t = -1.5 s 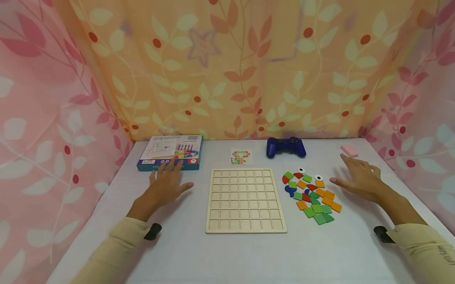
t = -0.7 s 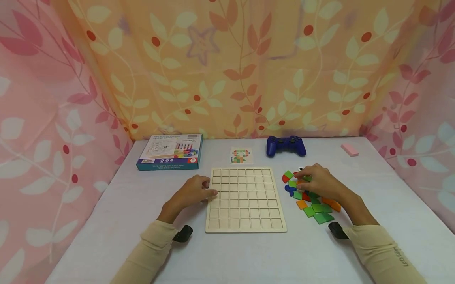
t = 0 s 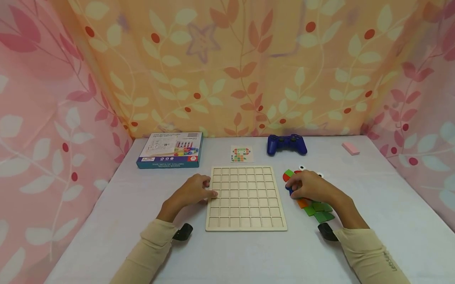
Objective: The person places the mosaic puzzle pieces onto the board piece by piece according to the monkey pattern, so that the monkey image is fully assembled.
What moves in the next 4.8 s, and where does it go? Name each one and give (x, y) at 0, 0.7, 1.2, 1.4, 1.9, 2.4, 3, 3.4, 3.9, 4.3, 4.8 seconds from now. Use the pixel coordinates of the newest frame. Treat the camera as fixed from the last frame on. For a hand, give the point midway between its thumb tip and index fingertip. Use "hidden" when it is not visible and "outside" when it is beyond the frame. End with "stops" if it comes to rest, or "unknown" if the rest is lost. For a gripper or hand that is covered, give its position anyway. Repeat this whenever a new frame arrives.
blue semicircle tile: (291, 192) (289, 191) (286, 186) (279, 185) (269, 182) stops
right hand: (288, 194) (286, 193) (283, 189) (277, 187) (267, 185) (267, 185) (279, 179) (303, 178) (321, 183) stops

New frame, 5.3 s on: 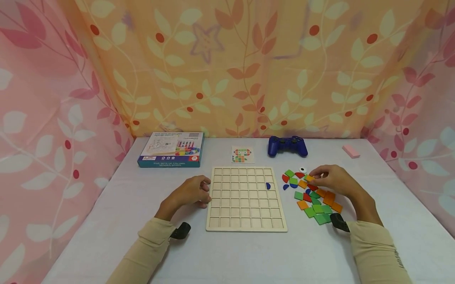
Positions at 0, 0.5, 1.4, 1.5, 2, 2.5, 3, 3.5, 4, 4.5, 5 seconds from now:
orange square tile: (309, 178) (284, 179) (261, 186) stops
red quarter-circle tile: (299, 175) (299, 175) (299, 175) (299, 175) (299, 175) (299, 175) (299, 175) (299, 175) (299, 175) (294, 172) (273, 175)
right hand: (310, 181) (283, 181) (261, 186) (261, 187) (262, 185) (283, 175) (296, 175) (299, 175) (297, 177) (291, 175) (271, 178)

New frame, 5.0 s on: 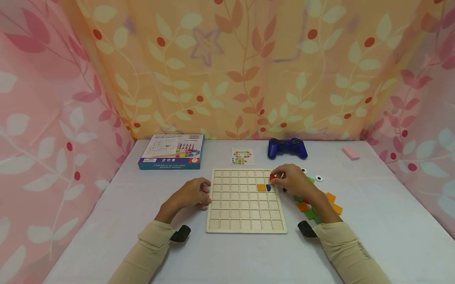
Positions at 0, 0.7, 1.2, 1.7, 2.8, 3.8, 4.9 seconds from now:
red quarter-circle tile: (273, 177) (261, 179) stops
red quarter-circle tile: (285, 180) (285, 180) (285, 180) (285, 180) (285, 180) (284, 180) (267, 192)
right hand: (271, 179) (258, 180) (259, 179) (272, 176) (283, 180) (280, 182) (264, 195)

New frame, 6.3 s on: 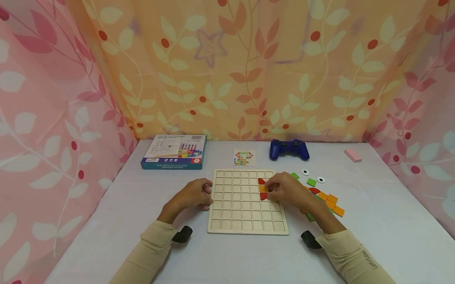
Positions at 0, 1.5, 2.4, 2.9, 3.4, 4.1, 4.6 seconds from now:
green square tile: (300, 199) (300, 199) (300, 199) (300, 197) (298, 197) (289, 192) (266, 191)
right hand: (265, 193) (311, 182) (300, 194) (297, 199) (297, 197) (289, 196) (265, 193)

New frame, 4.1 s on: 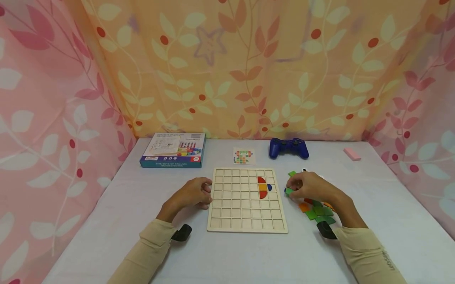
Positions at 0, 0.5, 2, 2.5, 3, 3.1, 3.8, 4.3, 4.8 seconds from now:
green square tile: (289, 191) (266, 190) (254, 195) stops
round white eye tile: hidden (321, 178) (321, 178) (321, 178) (321, 178) (321, 178) (320, 178) (313, 175) (286, 177)
right hand: (288, 194) (265, 192) (260, 187) (290, 176) (312, 175) (315, 176) (320, 181) (311, 178) (284, 180)

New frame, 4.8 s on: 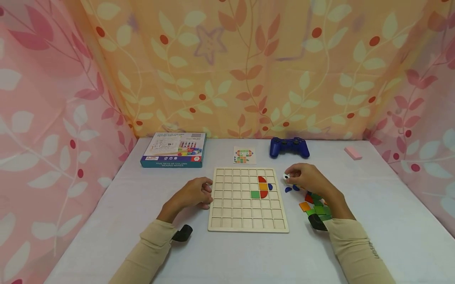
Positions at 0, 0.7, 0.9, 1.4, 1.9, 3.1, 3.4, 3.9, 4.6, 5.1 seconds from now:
round white eye tile: (287, 177) (259, 186) (256, 186) stops
lime green square tile: (312, 180) (312, 180) (312, 180) (312, 180) (312, 180) (312, 180) (311, 179) (312, 178) (298, 176) (275, 175)
right hand: (285, 179) (257, 188) (255, 188) (254, 186) (266, 180) (311, 177) (312, 180) (312, 181) (296, 178) (274, 177)

